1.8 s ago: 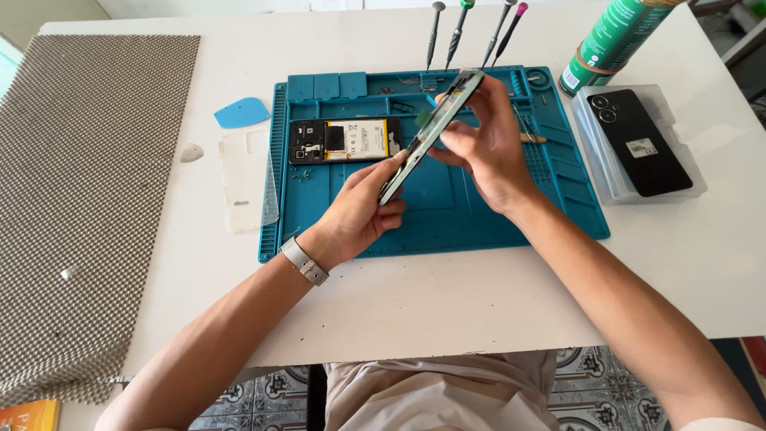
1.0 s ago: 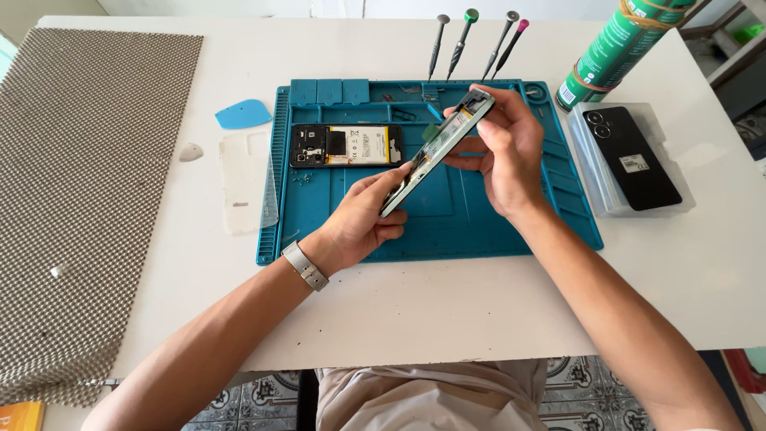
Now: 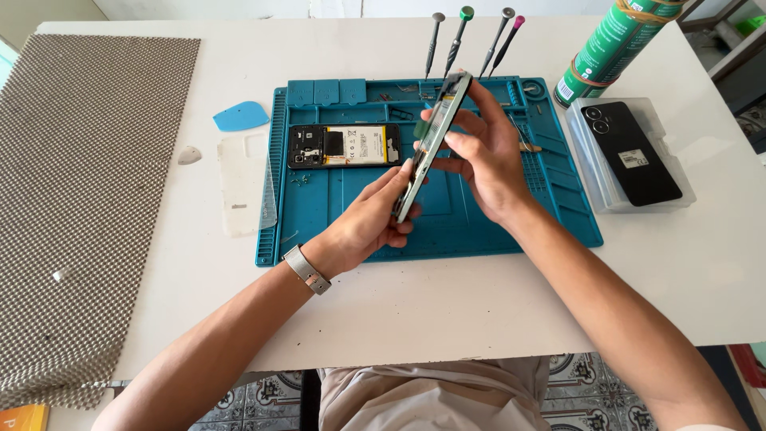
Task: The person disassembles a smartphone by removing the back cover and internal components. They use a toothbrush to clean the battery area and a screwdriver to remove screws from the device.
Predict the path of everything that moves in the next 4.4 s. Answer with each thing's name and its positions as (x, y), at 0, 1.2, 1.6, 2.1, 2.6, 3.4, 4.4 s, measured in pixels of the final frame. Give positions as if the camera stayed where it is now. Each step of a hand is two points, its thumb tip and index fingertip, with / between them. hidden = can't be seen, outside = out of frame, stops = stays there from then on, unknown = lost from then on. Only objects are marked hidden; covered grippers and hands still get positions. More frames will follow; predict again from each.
smartphone body with white battery: (426, 148) (424, 206) (428, 205) (423, 205) (429, 204) (421, 206) (414, 207)
pale green phone frame with camera cover: (434, 150) (424, 206) (428, 205) (423, 205) (429, 204) (421, 206) (414, 207)
left hand: (403, 166)/(425, 189) (383, 215)/(386, 179) (378, 244)/(379, 179) (373, 241)/(377, 179) (375, 240)/(381, 175) (369, 242)/(375, 181) (369, 241)/(375, 181)
right hand: (449, 136)/(455, 75) (422, 240)/(419, 175) (458, 229)/(450, 180) (407, 233)/(412, 183) (458, 153)/(465, 142) (412, 234)/(412, 178) (403, 236)/(389, 186)

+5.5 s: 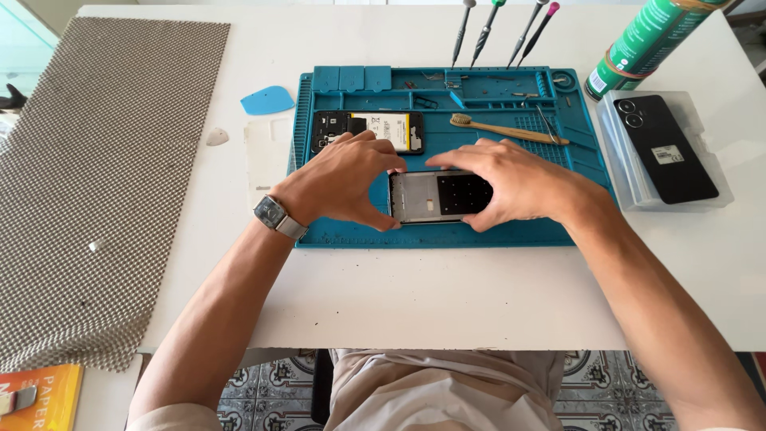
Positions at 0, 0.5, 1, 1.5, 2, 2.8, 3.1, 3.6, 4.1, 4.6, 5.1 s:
smartphone body with white battery: (444, 195) (448, 196) (450, 195) (451, 192) (450, 191) (453, 193) (449, 184) (445, 165) (435, 172) (445, 204) (454, 211)
pale green phone frame with camera cover: (444, 195) (448, 196) (450, 195) (451, 192) (450, 191) (453, 193) (449, 184) (454, 166) (437, 172) (445, 204) (454, 211)
left hand: (389, 230)/(397, 171) (390, 230)/(397, 169) (392, 229)/(399, 169) (453, 233)/(447, 158) (446, 228)/(442, 165) (448, 227)/(440, 170) (439, 217)/(428, 154) (450, 163)/(452, 165) (448, 172)/(447, 167) (467, 201)/(460, 180) (478, 219)/(469, 185)
right hand: (473, 228)/(432, 165) (488, 227)/(439, 167) (497, 224)/(446, 161) (491, 219)/(457, 155) (501, 222)/(454, 164) (508, 217)/(447, 168) (535, 140)/(522, 110) (483, 186)/(471, 166) (467, 205)/(452, 189) (486, 175)/(472, 173) (507, 163)/(488, 142)

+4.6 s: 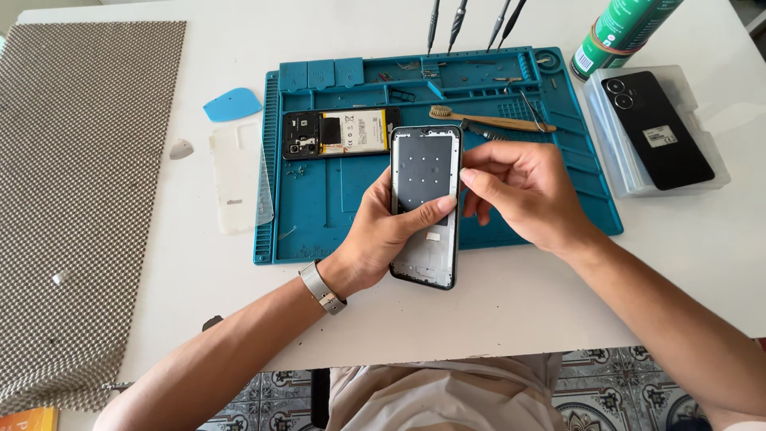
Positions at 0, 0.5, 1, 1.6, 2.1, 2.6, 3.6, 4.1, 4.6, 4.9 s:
smartphone body with white battery: (425, 206) (434, 214) (425, 217) (419, 217) (387, 185) (370, 193) (366, 179) (378, 194) (404, 202) (415, 220)
pale green phone frame with camera cover: (425, 206) (434, 214) (425, 217) (431, 224) (407, 182) (379, 184) (366, 176) (380, 191) (404, 200) (415, 218)
small black speaker module: hidden hidden hidden hidden hidden (429, 311) (435, 301) (454, 190) (455, 181) (455, 181)
left hand: (447, 203)/(439, 179) (459, 222)/(449, 184) (454, 236)/(444, 192) (444, 231)/(422, 142) (395, 164)/(408, 144) (332, 145)/(376, 108) (328, 123)/(383, 132) (358, 143)/(410, 155) (414, 164)/(428, 161) (433, 184)/(440, 176)
right hand: (466, 173)/(452, 171) (485, 160)/(465, 137) (491, 156)/(473, 149) (480, 166)/(460, 153) (439, 218)/(441, 173) (397, 272)/(418, 189) (456, 311)/(449, 294) (468, 201)/(477, 195) (459, 174)/(447, 165) (461, 168)/(454, 168)

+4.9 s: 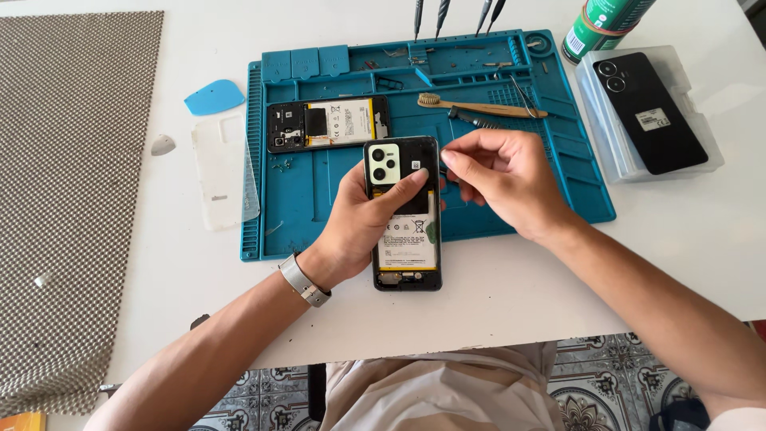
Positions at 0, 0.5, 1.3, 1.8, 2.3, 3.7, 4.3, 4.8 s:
smartphone body with white battery: (403, 214) (412, 220) (396, 207) (340, 165) (342, 155) (377, 182) (379, 183) (366, 183)
pale green phone frame with camera cover: (403, 212) (412, 217) (396, 205) (340, 163) (342, 153) (389, 145) (389, 159) (374, 150)
small SIM card tray: hidden (456, 176) (445, 166) (501, 101) hidden (517, 113) stops
left hand: (420, 177)/(427, 168) (430, 184)/(430, 171) (421, 178)/(416, 161) (355, 127)/(346, 113) (332, 111)/(339, 114) (320, 119)/(367, 124) (323, 118)/(372, 120) (299, 114)/(360, 109)
right hand: (449, 159)/(442, 159) (458, 166)/(454, 170) (452, 163)/(449, 170) (507, 104)/(504, 106) (513, 100)/(510, 74) (424, 190)/(427, 147) (451, 160)/(436, 141) (454, 174)/(456, 167)

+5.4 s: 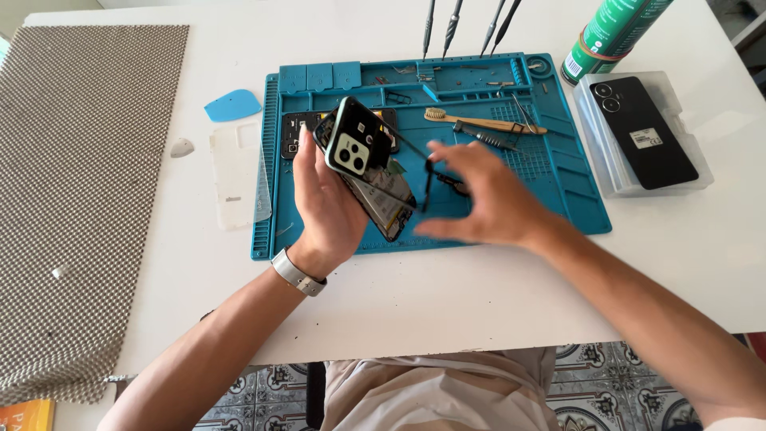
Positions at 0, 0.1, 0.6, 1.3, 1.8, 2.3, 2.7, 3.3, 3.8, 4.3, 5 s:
smartphone body with white battery: (370, 186) (364, 178) (374, 176) (387, 181) (394, 174) (401, 174) (410, 173) (413, 178) (392, 168) (390, 162) (369, 158)
pale green phone frame with camera cover: (377, 153) (378, 156) (394, 172) (405, 180) (411, 172) (417, 171) (424, 170) (442, 174) (425, 161) (417, 156) (389, 152)
dark grey ribbed metal screwdriver: (486, 136) (486, 136) (486, 136) (504, 114) (516, 150) (479, 147) (498, 198) (500, 210) (493, 134) (505, 124) (469, 222)
left hand: (303, 132)/(366, 114) (301, 140)/(354, 103) (431, 215)/(366, 117) (419, 214)/(382, 117) (437, 255)/(387, 118) (440, 258)/(387, 114) (441, 259)/(404, 120) (441, 251)/(417, 131) (434, 236)/(401, 133) (432, 226)/(395, 125) (417, 213)/(374, 125)
right hand: (426, 225)/(433, 149) (410, 236)/(421, 158) (451, 177)/(449, 162) (497, 125)/(510, 115) (503, 162)/(508, 146) (485, 160)/(479, 157) (488, 199)/(477, 182) (479, 209)/(473, 194) (477, 150)/(485, 148) (489, 122)/(503, 129) (454, 247)/(481, 227)

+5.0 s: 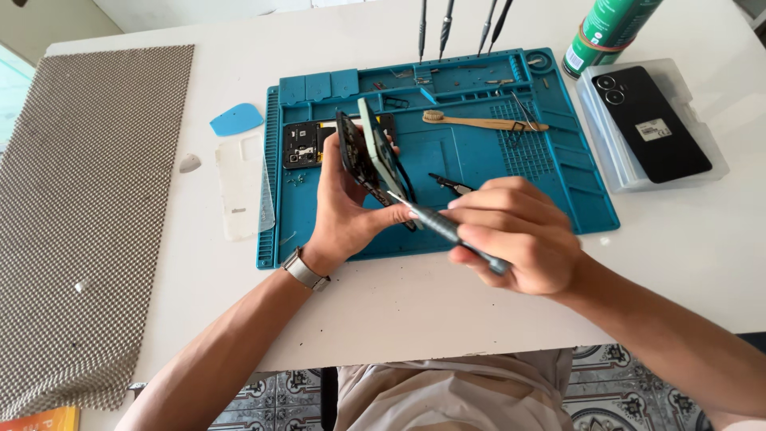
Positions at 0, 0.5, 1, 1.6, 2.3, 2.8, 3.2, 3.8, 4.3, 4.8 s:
smartphone body with white battery: (365, 165) (366, 165) (362, 163) (361, 162) (365, 178) (374, 170) (370, 174) (371, 191) (336, 168) (383, 160)
pale green phone frame with camera cover: (385, 158) (391, 158) (389, 156) (388, 155) (391, 166) (474, 95) (473, 124) (461, 123) stops
dark grey ribbed metal screwdriver: (449, 230) (435, 220) (416, 232) (403, 238) (444, 187) (534, 118) (531, 129) (508, 147) (485, 161) (465, 169)
left hand: (415, 217)/(369, 132) (421, 221)/(374, 136) (418, 213)/(372, 133) (414, 214)/(371, 134) (399, 218)/(387, 135) (397, 196)/(373, 127) (343, 178)/(393, 124) (312, 166)/(418, 152) (280, 134)/(359, 117) (374, 172)/(366, 111)
right hand: (448, 252)/(474, 231) (428, 242)/(452, 221) (407, 264)/(429, 246) (405, 271)/(432, 267) (411, 255)/(426, 179) (487, 152)/(523, 79) (492, 164)/(515, 94) (477, 161)/(486, 128) (480, 173)/(471, 160) (459, 199)/(455, 171)

